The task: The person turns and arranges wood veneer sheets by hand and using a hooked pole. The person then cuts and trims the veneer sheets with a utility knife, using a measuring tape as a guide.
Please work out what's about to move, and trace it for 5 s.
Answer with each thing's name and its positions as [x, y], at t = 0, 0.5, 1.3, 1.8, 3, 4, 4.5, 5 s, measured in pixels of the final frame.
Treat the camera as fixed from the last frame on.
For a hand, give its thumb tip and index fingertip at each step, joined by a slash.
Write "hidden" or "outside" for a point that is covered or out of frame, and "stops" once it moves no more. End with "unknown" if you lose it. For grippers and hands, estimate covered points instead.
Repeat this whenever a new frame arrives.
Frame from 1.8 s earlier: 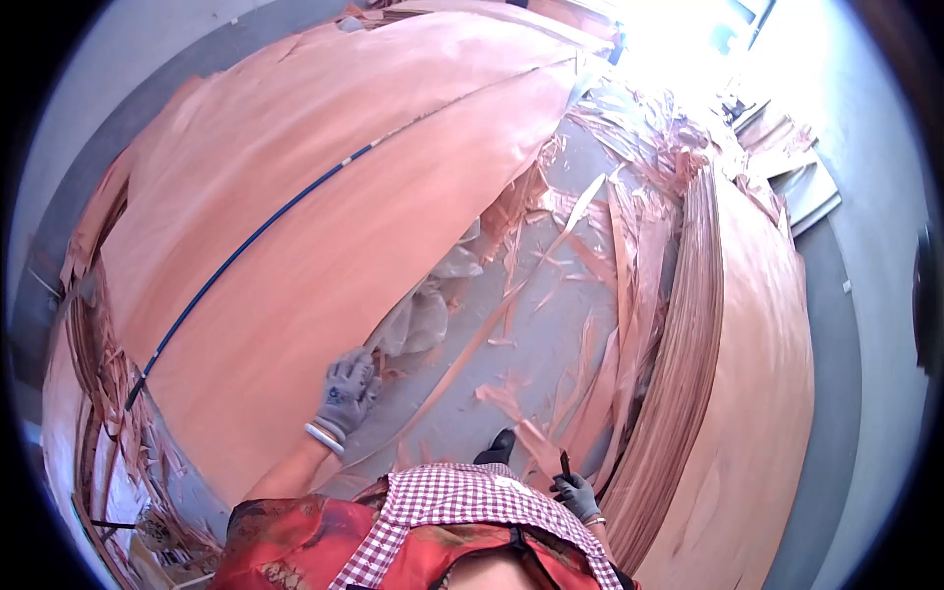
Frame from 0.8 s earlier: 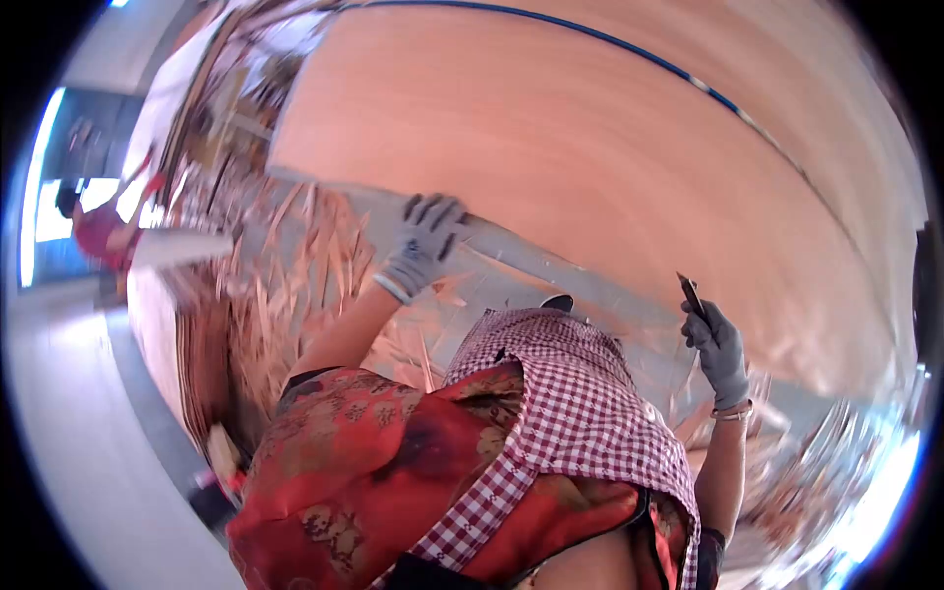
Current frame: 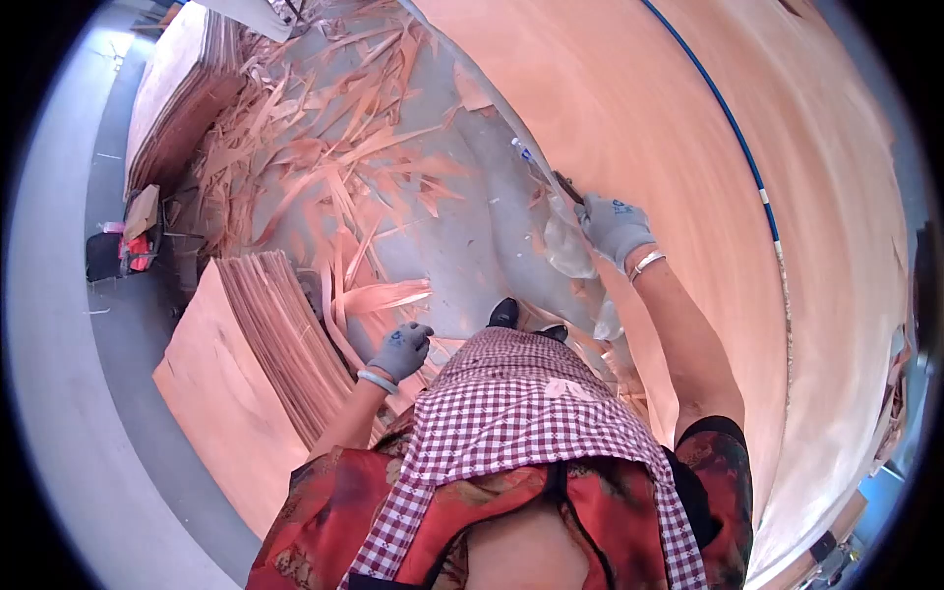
black utility knife: [571, 190] [639, 338] [675, 435] [683, 500] [682, 476] [690, 522] [674, 548] [563, 540]
narrow veneer strip: hidden hidden [646, 403] [656, 434] [638, 426] [642, 431] [621, 406] hidden
left hand: [424, 339]/[429, 333] [538, 282]/[540, 276] [656, 412]/[647, 408] [656, 411]/[649, 402] [638, 412]/[632, 407] [634, 404]/[632, 395] [598, 349]/[591, 357] [703, 482]/[703, 486]
right hand: [581, 205]/[593, 212] [640, 359]/[649, 361] [677, 453]/[675, 448] [681, 515]/[682, 512] [683, 489]/[685, 485] [689, 532]/[691, 530] [673, 557]/[674, 557] [560, 545]/[554, 547]

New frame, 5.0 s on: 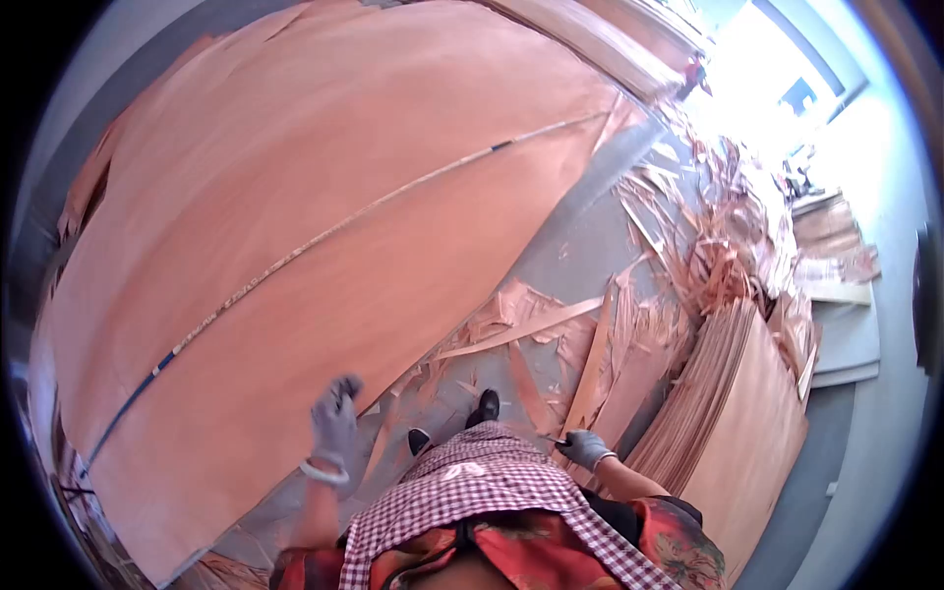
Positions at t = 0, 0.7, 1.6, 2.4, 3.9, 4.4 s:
black utility knife: [553, 441] [636, 423] [636, 410] [634, 399] [561, 470] [480, 537]
long blue and white pole: [258, 279] [284, 174] [363, 116] stops
left hand: [346, 394]/[356, 387] [291, 192]/[283, 196] [612, 154]/[602, 137] [609, 143]/[599, 125] [635, 149]/[631, 138] [603, 442]/[597, 454]
right hand: [557, 446]/[568, 445] [628, 429]/[632, 437] [631, 409]/[628, 418] [630, 393]/[625, 406] [559, 460]/[553, 463] [481, 532]/[480, 529]

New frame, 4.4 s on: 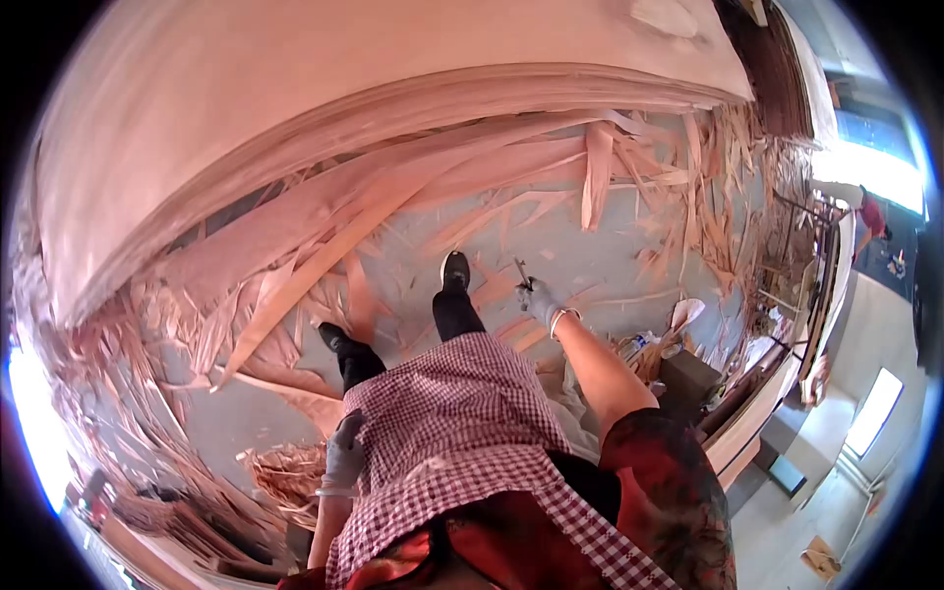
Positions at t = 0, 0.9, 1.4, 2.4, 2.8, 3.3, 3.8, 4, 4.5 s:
black utility knife: [524, 276] [485, 194] [521, 259] [298, 545] [250, 572] [231, 563] [239, 569] outside outside
wide tapered veneer piece: [465, 174] [455, 189] [486, 224] outside outside outside outside outside outside
left hand: [350, 435]/[359, 415] [387, 366]/[381, 340] [391, 318]/[378, 288] outside unknown
right hand: [518, 283]/[517, 287] [474, 185]/[476, 190] [496, 264]/[494, 259] [312, 560]/[296, 543] [272, 582]/[273, 575] [245, 568]/[249, 560] [246, 566]/[242, 568] outside outside

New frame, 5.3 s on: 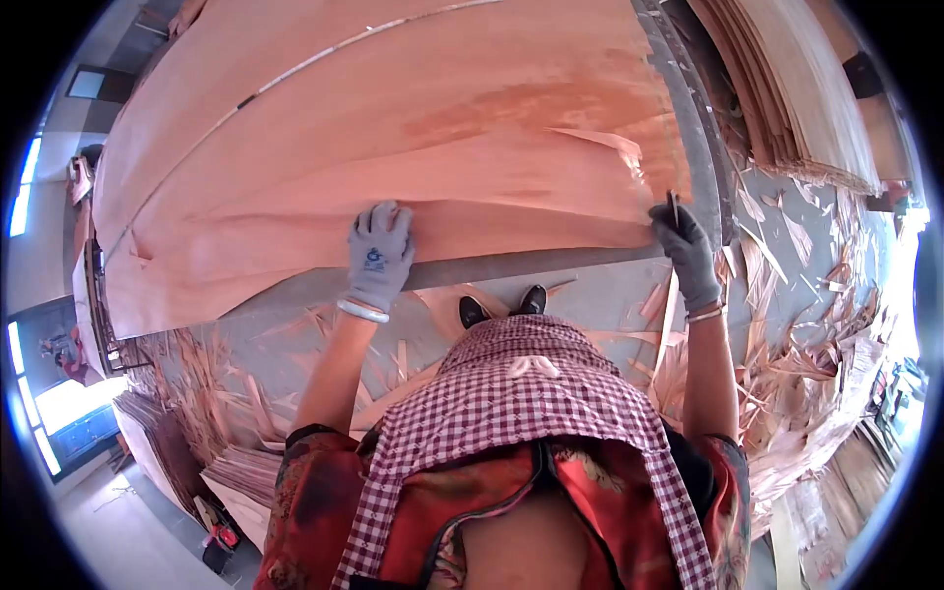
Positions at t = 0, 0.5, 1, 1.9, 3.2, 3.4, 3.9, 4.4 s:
black utility knife: [674, 211] [672, 220] [717, 227] [662, 206] [548, 98] [566, 69] stops
wide tapered veneer piece: [420, 206] [457, 199] [482, 208] [342, 229] [492, 233] [496, 226] [500, 226] [403, 237]
left hand: [414, 236]/[411, 205] [464, 225]/[448, 186] [544, 256]/[544, 217] [307, 271]/[307, 250] [468, 242]/[455, 208] [468, 242]/[457, 206] [466, 243]/[456, 207] [368, 244]/[332, 225]
right hand: [657, 229]/[654, 214] [650, 241]/[643, 216] [711, 250]/[699, 229] [634, 217]/[647, 206] [572, 112]/[572, 86] [527, 217]/[518, 183] [621, 173]/[645, 144] [624, 198]/[634, 164]

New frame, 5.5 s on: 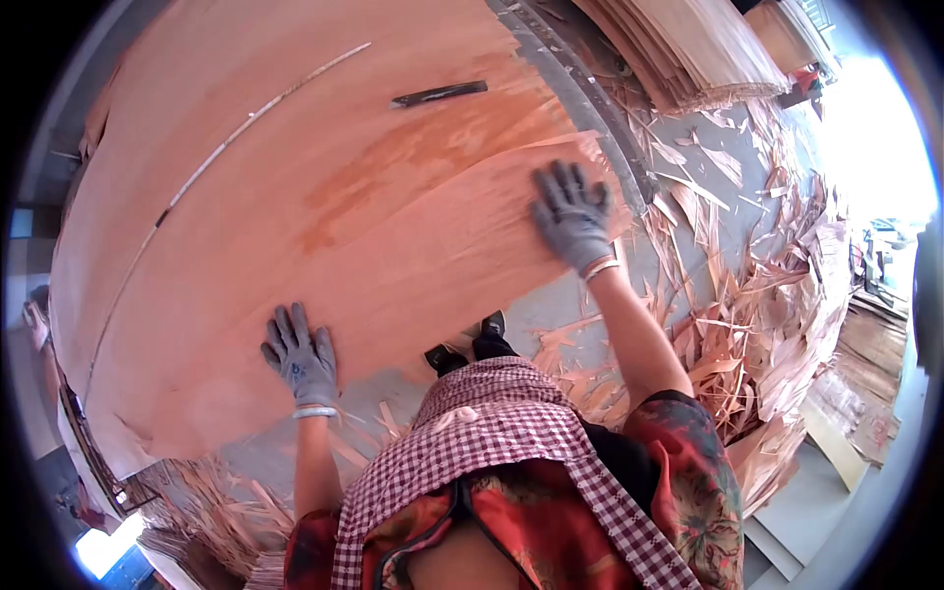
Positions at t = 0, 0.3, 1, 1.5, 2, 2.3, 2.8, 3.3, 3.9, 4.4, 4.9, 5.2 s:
black utility knife: [441, 93] [441, 93] [441, 93] [441, 93] [441, 93] [441, 93] [441, 93] [441, 93] [448, 99] [356, 255] [358, 255] [363, 250]
wide tapered veneer piece: [413, 273] [414, 270] [411, 280] [412, 275] [410, 280] [424, 277] [421, 283] [403, 284] [405, 283] [281, 363] [232, 411] [200, 404]
left hand: [319, 331]/[295, 305] [318, 335]/[294, 309] [289, 302]/[283, 301] [297, 304]/[289, 305] [336, 305]/[318, 284] [363, 314]/[338, 286] [365, 315]/[337, 288] [376, 291]/[353, 259] [375, 289]/[354, 258] [321, 354]/[297, 337] [188, 456]/[191, 452] [145, 459]/[151, 460]
right hand: [537, 206]/[543, 172] [541, 191]/[557, 155] [503, 223]/[516, 181] [526, 206]/[534, 169] [517, 210]/[527, 171] [520, 208]/[527, 166] [513, 181]/[525, 141] [489, 131]/[480, 104] [466, 126]/[461, 122] [369, 259]/[364, 250] stops

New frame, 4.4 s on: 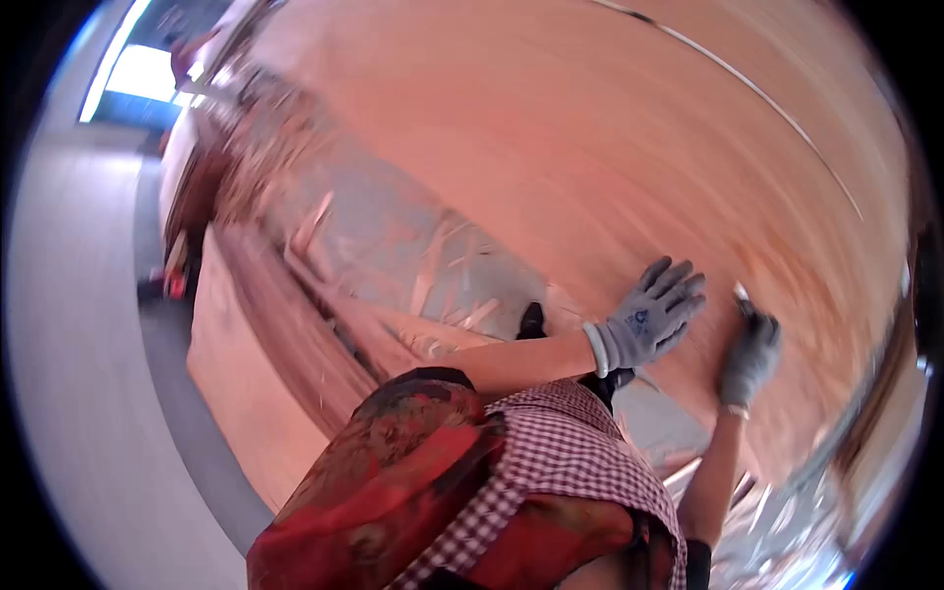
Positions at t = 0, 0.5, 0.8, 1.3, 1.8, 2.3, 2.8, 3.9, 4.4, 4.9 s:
black utility knife: [746, 305] [748, 309] [752, 310] [749, 309] [747, 313] [645, 170] [401, 124] [581, 176] [767, 340] [766, 339]
wide tapered veneer piece: [612, 251] [494, 187] [491, 144] [564, 207] [513, 185] [494, 178] [458, 166] [544, 223] [635, 284] [731, 368]
left hand: [684, 328]/[701, 300] [373, 135]/[377, 136] [343, 79]/[343, 88] [470, 168]/[467, 136] [407, 136]/[400, 119] [394, 139]/[385, 124] [397, 139]/[378, 117] [556, 182]/[541, 157] [554, 178]/[542, 150] [749, 351]/[757, 326]
right hand: [751, 325]/[756, 316] [748, 320]/[755, 316] [749, 323]/[759, 316] [749, 320]/[755, 317] [746, 323]/[753, 316] [645, 204]/[644, 195] [404, 124]/[420, 122] [597, 194]/[608, 190] [774, 357]/[780, 353] [776, 363]/[778, 361]

